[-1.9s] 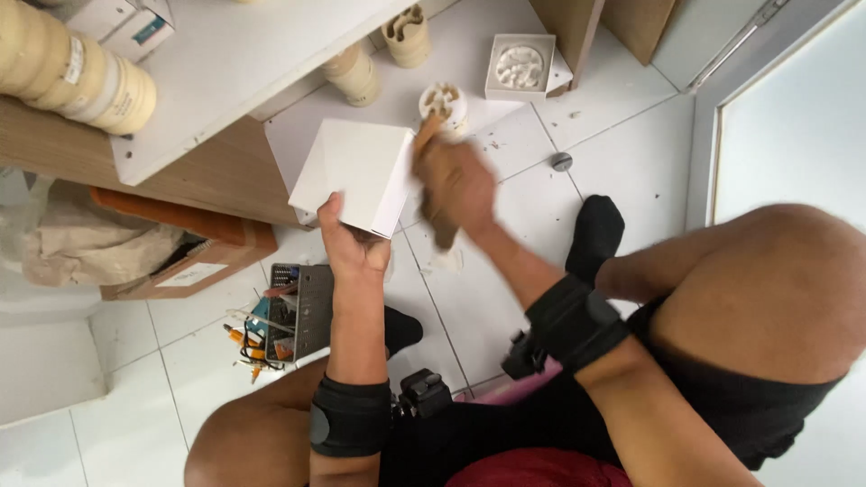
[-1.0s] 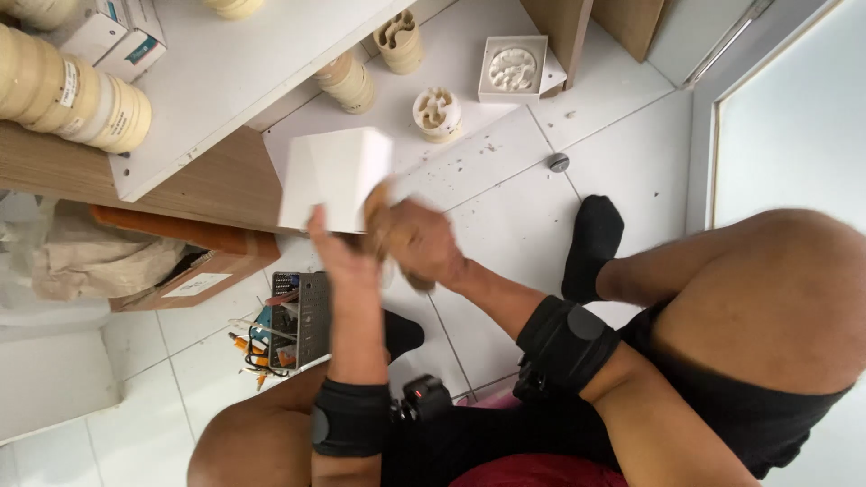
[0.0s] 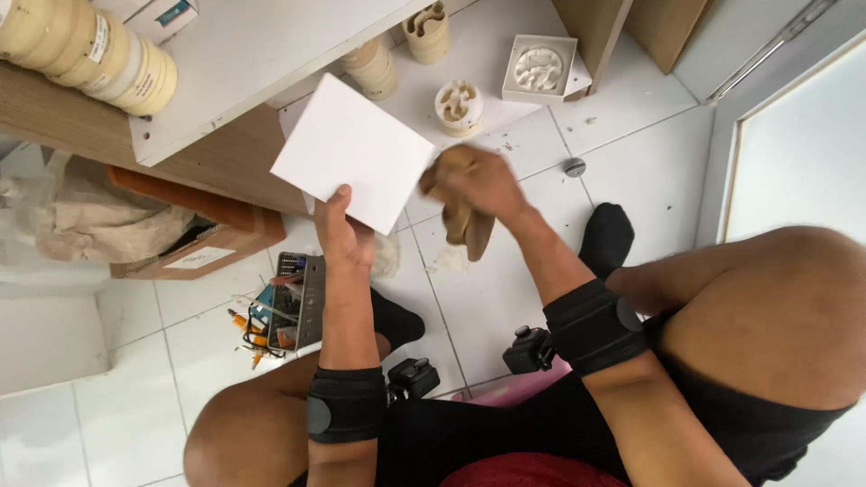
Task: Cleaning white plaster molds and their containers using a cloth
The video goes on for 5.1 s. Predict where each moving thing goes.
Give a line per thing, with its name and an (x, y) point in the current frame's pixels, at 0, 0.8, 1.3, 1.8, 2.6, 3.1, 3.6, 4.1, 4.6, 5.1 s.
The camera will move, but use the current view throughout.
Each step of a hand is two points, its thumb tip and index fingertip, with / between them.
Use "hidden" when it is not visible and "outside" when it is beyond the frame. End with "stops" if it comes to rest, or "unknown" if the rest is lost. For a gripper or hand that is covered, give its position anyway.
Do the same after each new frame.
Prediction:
closed white box: (352, 153) (383, 190) (429, 212) (354, 174) (111, 250) (44, 271) (54, 285) (84, 255) (92, 268) (103, 269)
brown cloth: (460, 210) (445, 225) (462, 168) (422, 169) (160, 163) outside (190, 116) (211, 43) (143, 44) (126, 132)
left hand: (345, 194)/(330, 173) (344, 189)/(375, 187) (389, 192)/(423, 196) (307, 172)/(348, 166) (114, 245)/(130, 209) (77, 313)/(80, 223) (78, 307)/(90, 231) (83, 248)/(91, 213) (92, 258)/(100, 223) (101, 248)/(111, 219)
right hand: (442, 176)/(442, 165) (420, 196)/(421, 183) (473, 136)/(470, 127) (437, 131)/(435, 128) (204, 166)/(157, 147) outside (185, 98)/(153, 64) (225, 45)/(206, 39) (112, 24)/outside (136, 133)/(112, 117)

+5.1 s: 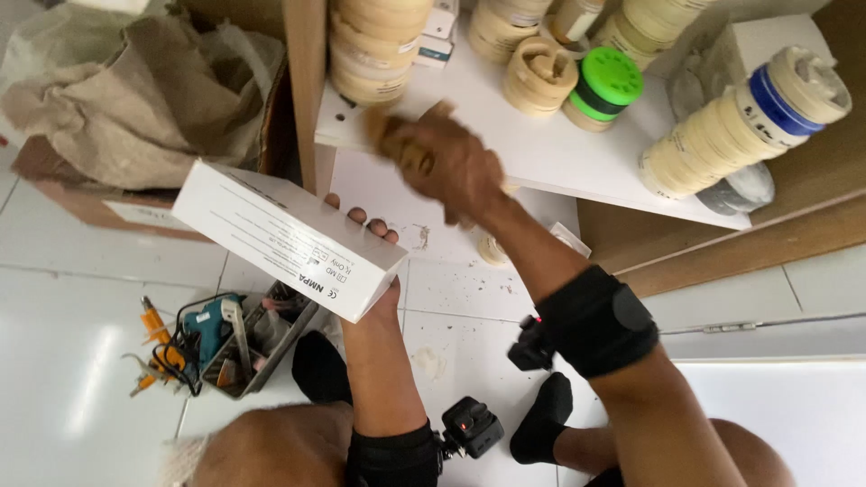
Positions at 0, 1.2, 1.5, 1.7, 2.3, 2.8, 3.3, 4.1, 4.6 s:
closed white box: (288, 238) (439, 177) (450, 119) (445, 117) (496, 127) (477, 104) (490, 103) (564, 137) (564, 137)
brown cloth: (406, 146) (521, 291) (561, 298) (566, 296) (580, 299) (574, 297) (565, 300) (545, 303) (581, 311)
left hand: (310, 221)/(335, 200) (370, 182)/(373, 161) (421, 69)/(378, 98) (428, 72)/(372, 86) (492, 180)/(434, 98) (483, 150)/(413, 81) (486, 149)/(423, 73) (551, 274)/(540, 261) (576, 267)/(563, 221)
right hand: (415, 153)/(408, 129) (539, 270)/(542, 256) (586, 267)/(586, 255) (602, 266)/(599, 255) (608, 267)/(604, 257) (599, 267)/(595, 258) (588, 269)/(585, 259) (571, 290)/(564, 286) (610, 311)/(600, 307)

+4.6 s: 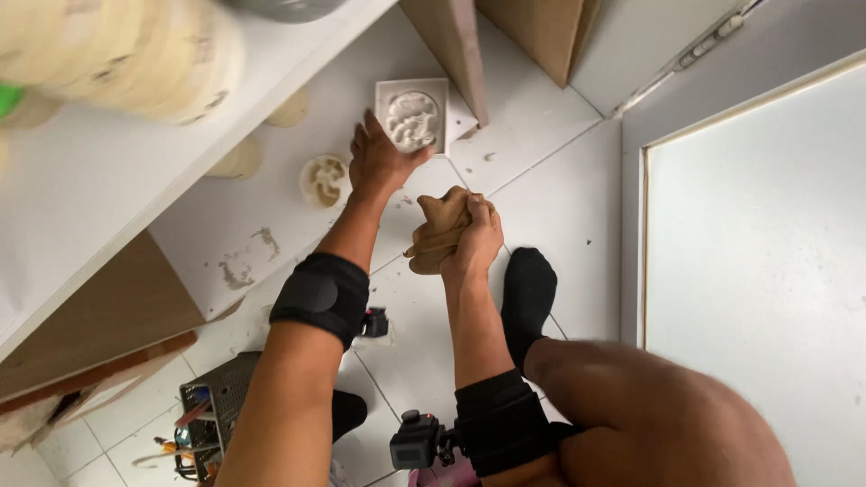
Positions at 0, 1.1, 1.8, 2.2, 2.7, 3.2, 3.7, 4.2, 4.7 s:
brown cloth: (438, 230) (368, 190) (370, 266) (307, 271) (309, 368) (359, 329) (322, 272) (316, 276) (257, 371)
open white box with plaster mold: (411, 116) (365, 240) (328, 315) (295, 311) (254, 279) (262, 287) (269, 291) (280, 283) (212, 292)
left hand: (429, 152)/(367, 110) (386, 305)/(312, 220) (327, 406)/(261, 301) (306, 394)/(226, 300) (296, 352)/(188, 282) (182, 310)/(208, 274) (190, 304)/(224, 283) (189, 319)/(224, 291) (149, 354)/(174, 324)
right hand: (478, 198)/(471, 194) (421, 209)/(363, 197) (336, 254)/(311, 266) (341, 258)/(313, 265) (324, 286)/(271, 272) (279, 298)/(277, 283) (290, 285)/(273, 263) (297, 283)/(304, 249) (238, 378)/(233, 323)

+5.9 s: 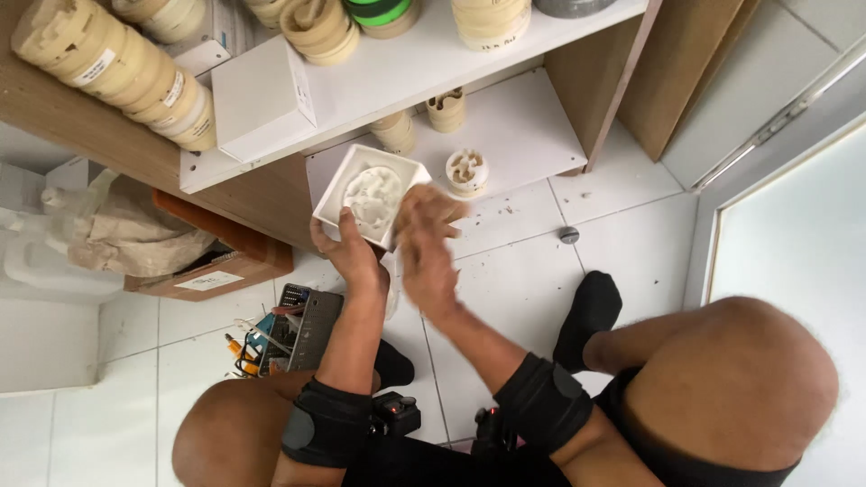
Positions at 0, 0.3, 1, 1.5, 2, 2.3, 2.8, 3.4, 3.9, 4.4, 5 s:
brown cloth: (430, 214) (405, 301) (456, 276) (458, 166) (452, 207) (423, 209) (453, 228) (463, 207) (462, 193) (433, 211) (495, 224)
open white box with plaster mold: (371, 196) (354, 200) (433, 213) (435, 245) (449, 273) (449, 269) (455, 272) (432, 231) (442, 239) (473, 261) (438, 242)
left hand: (343, 214)/(316, 213) (318, 212)/(304, 202) (390, 216)/(415, 205) (400, 232)/(413, 203) (419, 246)/(439, 228) (418, 245)/(439, 225) (420, 241)/(441, 226) (373, 226)/(436, 200) (393, 223)/(445, 208) (432, 228)/(481, 225) (387, 225)/(439, 211)
right hand: (404, 239)/(415, 203) (391, 269)/(380, 255) (477, 196)/(470, 179) (473, 154)/(464, 109) (452, 201)/(451, 195) (435, 205)/(429, 201) (441, 214)/(439, 210) (448, 184)/(461, 184) (463, 193)/(465, 182) (431, 217)/(428, 202) (467, 192)/(470, 180)

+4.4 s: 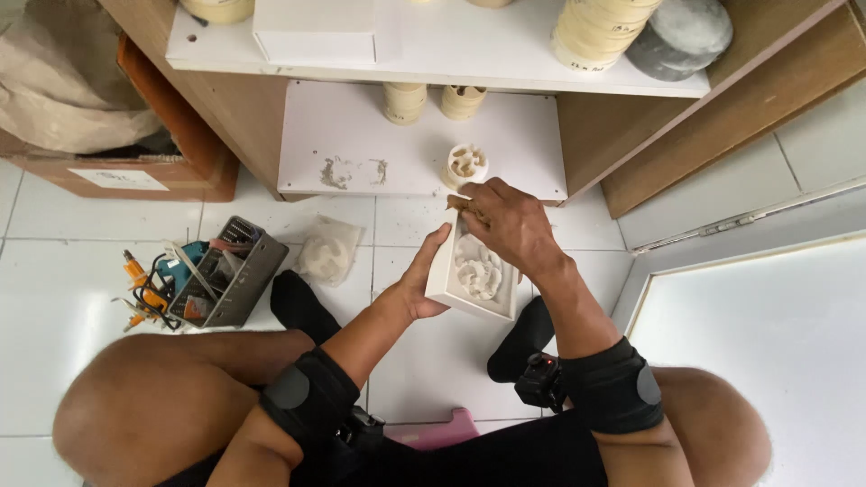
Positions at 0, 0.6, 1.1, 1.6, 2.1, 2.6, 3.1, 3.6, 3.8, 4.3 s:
brown cloth: (467, 208) (515, 242) (504, 259) (493, 269) (495, 228) (482, 264) (503, 229) (484, 265) (496, 232) (472, 272)
open white box with plaster mold: (474, 268) (449, 239) (450, 232) (440, 220) (446, 233) (419, 207) (456, 235) (434, 216) (447, 228) (413, 199)
left hand: (446, 222)/(490, 235) (408, 203)/(456, 207) (405, 199)/(451, 199) (396, 195)/(442, 190) (409, 212)/(445, 183) (372, 189)/(419, 172) (428, 212)/(463, 188) (400, 197)/(436, 172) (413, 207)/(448, 177) (371, 184)/(411, 157)
right hand: (462, 214)/(466, 198) (499, 202)/(508, 192) (495, 191)/(487, 181) (490, 195)/(493, 189) (489, 189)/(494, 192) (494, 210)/(492, 208) (495, 189)/(506, 188) (487, 199)/(494, 198) (485, 188)/(498, 189) (491, 208)/(491, 204)

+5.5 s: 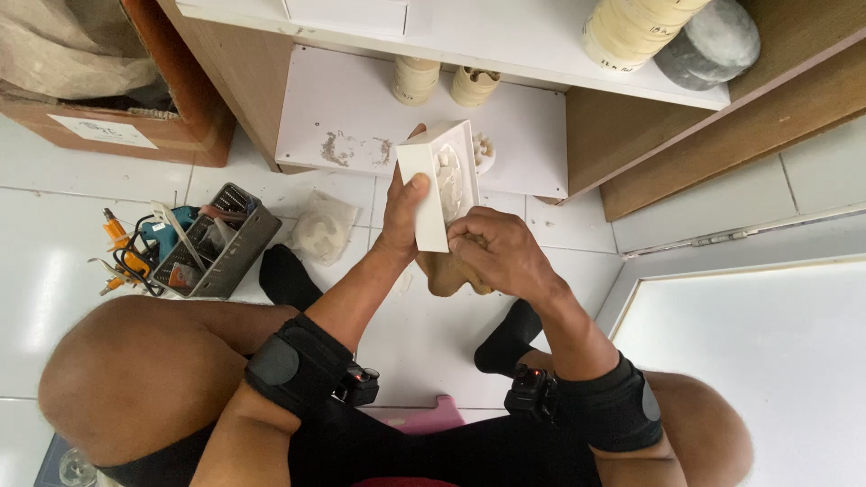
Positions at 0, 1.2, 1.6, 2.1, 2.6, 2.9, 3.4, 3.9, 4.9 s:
brown cloth: (451, 272) (501, 217) (527, 190) (515, 190) (523, 205) (472, 240) (550, 206) (540, 176) (506, 192)
open white box with plaster mold: (441, 183) (453, 190) (468, 220) (481, 242) (433, 173) (440, 168) (491, 210) (472, 212) (457, 200)
left hand: (417, 179)/(424, 132) (401, 158)/(452, 154) (431, 174)/(482, 186) (452, 195)/(493, 209) (381, 156)/(432, 140) (394, 175)/(429, 137) (435, 168)/(458, 163) (451, 186)/(447, 177) (440, 186)/(428, 168)
right hand: (459, 240)/(454, 236) (499, 194)/(506, 178) (513, 190)/(526, 172) (502, 197)/(512, 178) (544, 175)/(540, 176) (517, 175)/(506, 181) (539, 190)/(555, 181) (564, 175)/(569, 154) (504, 196)/(519, 178)

